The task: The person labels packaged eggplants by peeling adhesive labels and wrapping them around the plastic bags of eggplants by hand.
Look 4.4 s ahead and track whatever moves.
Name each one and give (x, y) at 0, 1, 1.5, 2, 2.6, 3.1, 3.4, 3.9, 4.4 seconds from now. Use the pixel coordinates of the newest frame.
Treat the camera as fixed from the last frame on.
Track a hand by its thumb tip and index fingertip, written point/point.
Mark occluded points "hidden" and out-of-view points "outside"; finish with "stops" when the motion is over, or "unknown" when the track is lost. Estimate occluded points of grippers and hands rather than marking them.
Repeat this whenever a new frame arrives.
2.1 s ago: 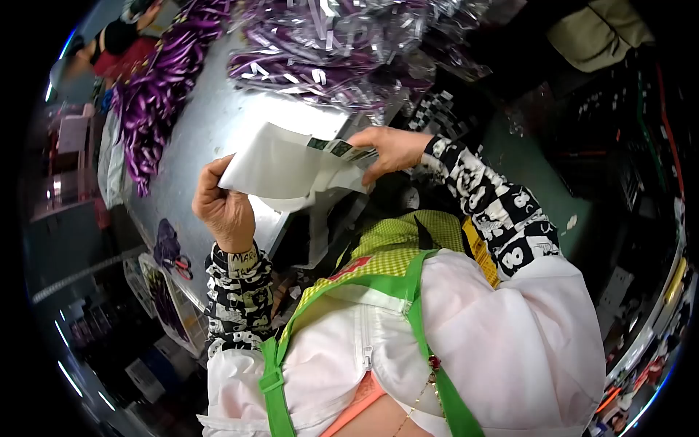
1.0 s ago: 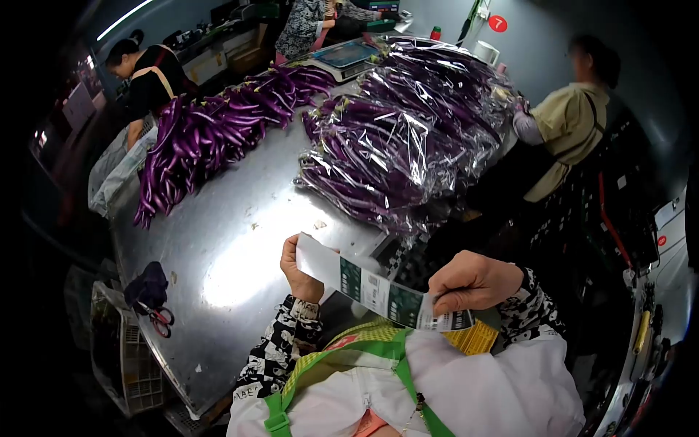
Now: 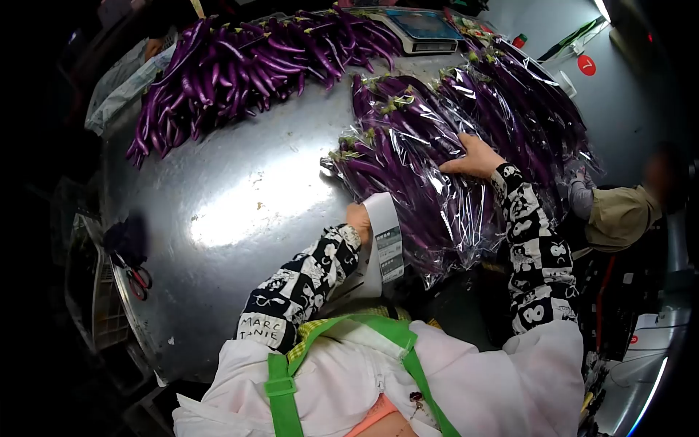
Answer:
strip of adhesive labels: (383, 238) (271, 293) (266, 297) (282, 295) (281, 295) (290, 287) (251, 312) (224, 331) (198, 372)
plastic bag of eggplants: (377, 197) (278, 256) (267, 247) (277, 239) (272, 240) (279, 244) (249, 278) (215, 311) (215, 311)
plastic bag of eggplants: hidden hidden hidden hidden hidden hidden (277, 268) (286, 252) (284, 251)
plastic bag of eggplants: (374, 101) (374, 101) (374, 101) (341, 132) (383, 77) (399, 183) hidden hidden hidden
left hand: (384, 200)/(386, 200) (257, 252)/(263, 249) (264, 256)/(270, 246) (283, 258)/(269, 254) (284, 257)/(269, 253) (282, 254)/(272, 249) (235, 286)/(232, 282) (204, 320)/(201, 312) (186, 363)/(184, 364)
right hand: (444, 170)/(457, 150) (411, 216)/(413, 200) (321, 259)/(330, 222) (331, 123)/(350, 121) (404, 50)/(394, 52) (406, 200)/(424, 180) (256, 307)/(240, 278) (271, 260)/(262, 235) (221, 380)/(206, 352)

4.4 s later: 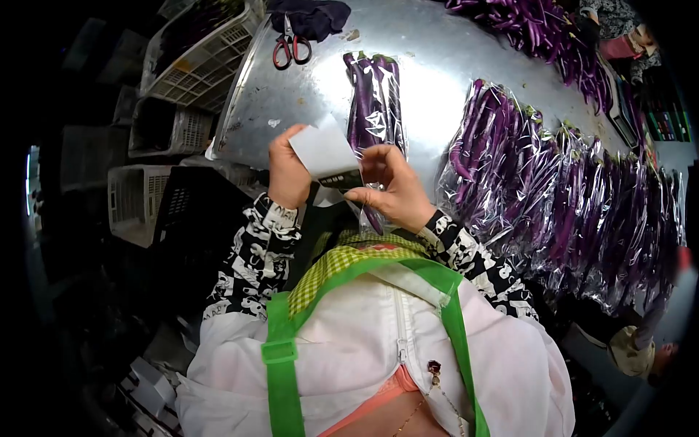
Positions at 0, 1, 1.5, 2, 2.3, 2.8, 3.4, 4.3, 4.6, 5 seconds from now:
strip of adhesive labels: (331, 162) (384, 209) (373, 224) (355, 212) (376, 217) (399, 229) (397, 173) (365, 211) (373, 225) (402, 200)
plastic bag of eggplants: (375, 122) (375, 122) (375, 122) (296, 116) stops
plastic bag of eggplants: (470, 147) (470, 147) (470, 147) (470, 147) (475, 139) (394, 105) (379, 112) (379, 112) (339, 105) (338, 105)
green and white label: hidden (393, 215) (379, 128) (292, 107) stops
green and white label: hidden hidden hidden hidden hidden hidden (399, 180) (377, 121) (337, 105) (334, 102)
left hand: (330, 141)/(326, 140) (393, 199)/(392, 188) (334, 223)/(329, 217) (349, 204)/(344, 201) (370, 214)/(370, 202) (401, 230)/(405, 224) (384, 162)/(391, 156) (344, 208)/(333, 204) (354, 224)/(349, 216) (381, 191)/(397, 186)
right hand: (351, 190)/(364, 151) (406, 204)/(401, 193) (387, 112)/(390, 110) (303, 119)/(331, 87) (455, 161)/(495, 142) (380, 154)/(403, 115) (409, 170)/(417, 155) (382, 101)/(383, 100) (350, 90)/(365, 72) (485, 150)/(520, 146)

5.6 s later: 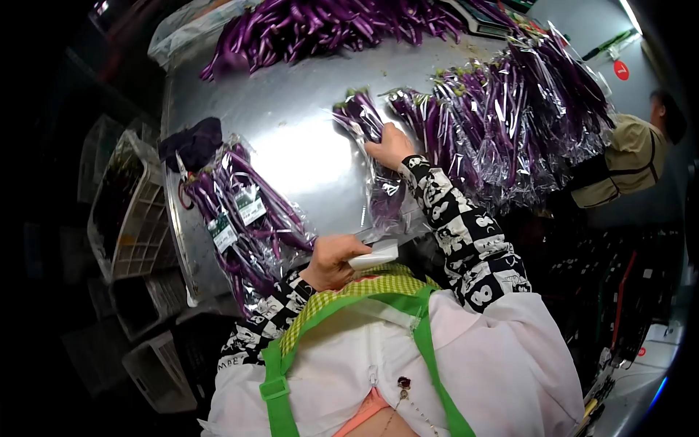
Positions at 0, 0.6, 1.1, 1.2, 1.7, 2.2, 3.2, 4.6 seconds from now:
strip of adhesive labels: (374, 256) (342, 227) (354, 219) (354, 216) (357, 219) (353, 220) (325, 223) (378, 221)
plastic bag of eggplants: (375, 156) (324, 168) (324, 168) (324, 168) (324, 168) (324, 168) (323, 168) (362, 187)
green and white label: hidden (353, 236) (363, 227) (362, 224) (361, 221) (358, 220) (339, 174) (375, 187)
left hand: (371, 262)/(369, 253) (333, 212)/(333, 206) (345, 210)/(336, 192) (342, 207)/(334, 179) (355, 206)/(351, 202) (345, 210)/(337, 213) (315, 209)/(293, 216) (340, 197)/(337, 197)
right hand: (368, 145)/(385, 137) (351, 202)/(342, 189) (360, 208)/(355, 191) (361, 209)/(355, 190) (358, 204)/(353, 191) (354, 202)/(358, 200) (323, 166)/(323, 158) (358, 180)/(356, 174)

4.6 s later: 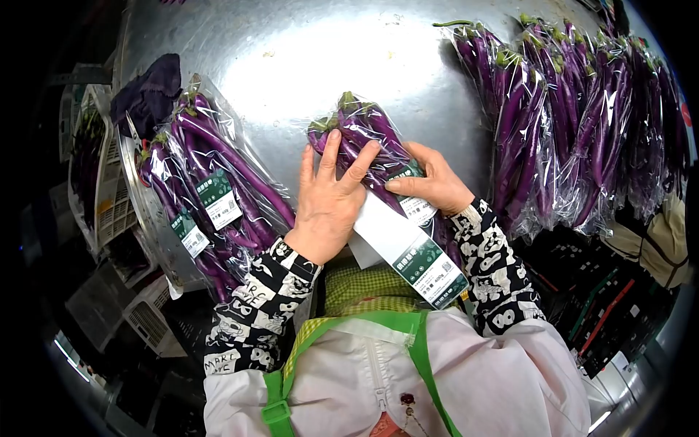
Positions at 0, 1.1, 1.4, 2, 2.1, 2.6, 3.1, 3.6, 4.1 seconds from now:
strip of adhesive labels: (406, 249) (362, 276) (364, 265) (406, 257) (407, 257) (386, 261) (268, 383) (310, 353) (308, 336)
plastic bag of eggplants: (391, 180) (382, 133) (383, 134) (381, 139) (382, 142) (376, 145) (480, 273) (453, 326) (452, 315)
green and white label: (412, 192) (390, 131) (390, 129) (394, 140) (394, 144) (382, 144) (504, 273) (475, 344) (476, 328)
left hand: (355, 197)/(351, 195) (373, 275)/(371, 253) (366, 266)/(367, 248) (390, 255)/(397, 244) (390, 254)/(398, 243) (395, 259)/(384, 245) (236, 372)/(225, 354) (369, 315)/(347, 228) (359, 290)/(345, 208)
right hand: (389, 184)/(384, 154) (377, 112)/(413, 93) (394, 122)/(418, 103) (403, 164)/(422, 146) unknown

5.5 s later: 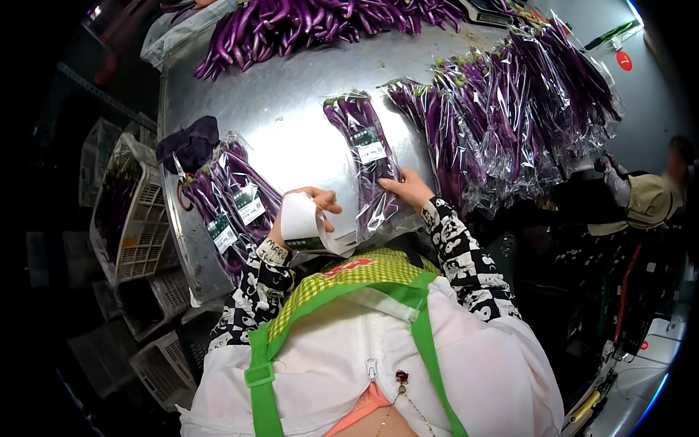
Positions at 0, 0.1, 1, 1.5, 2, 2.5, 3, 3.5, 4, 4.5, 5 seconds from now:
strip of adhesive labels: (304, 224) (312, 229) (371, 202) (377, 200) (378, 204) (380, 204) (388, 198) (384, 203) (356, 198) (355, 192) (354, 191)
plastic bag of eggplants: (368, 156) (367, 155) (362, 140) (364, 135) (363, 136) (362, 136) (360, 136) (359, 137) (364, 141) (361, 137) (359, 136)
left hand: (330, 191)/(332, 200) (340, 202)/(342, 215) (398, 183)/(386, 152) (397, 182)/(389, 155) (397, 181)/(390, 161) (396, 182)/(391, 159) (397, 179)/(389, 158) (391, 180)/(382, 161) (357, 176)/(357, 172) (353, 166)/(361, 163) (354, 167)/(355, 165)
right hand: (381, 181)/(384, 179) (388, 174)/(400, 168) (363, 107)/(378, 117) (367, 104)/(368, 118) (371, 102)/(370, 119) (357, 109)/(374, 118) (349, 109)/(369, 111) (359, 118)/(373, 115) (385, 161)/(389, 153) (369, 155)/(368, 144) (374, 152)/(373, 142)

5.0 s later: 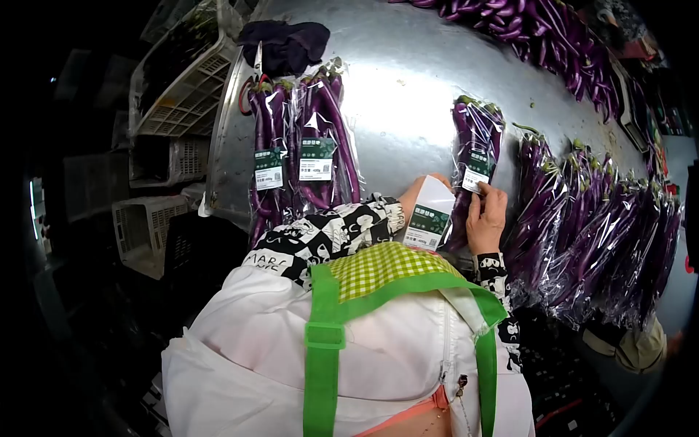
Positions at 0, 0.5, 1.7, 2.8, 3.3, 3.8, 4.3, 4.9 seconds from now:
right hand: (475, 196)/(481, 186) (471, 195)/(475, 189) (468, 193)/(469, 189) (467, 194)/(487, 186) (463, 189)/(473, 183) (497, 170)/(494, 175) (575, 169)/(568, 172) (483, 167)/(484, 169)

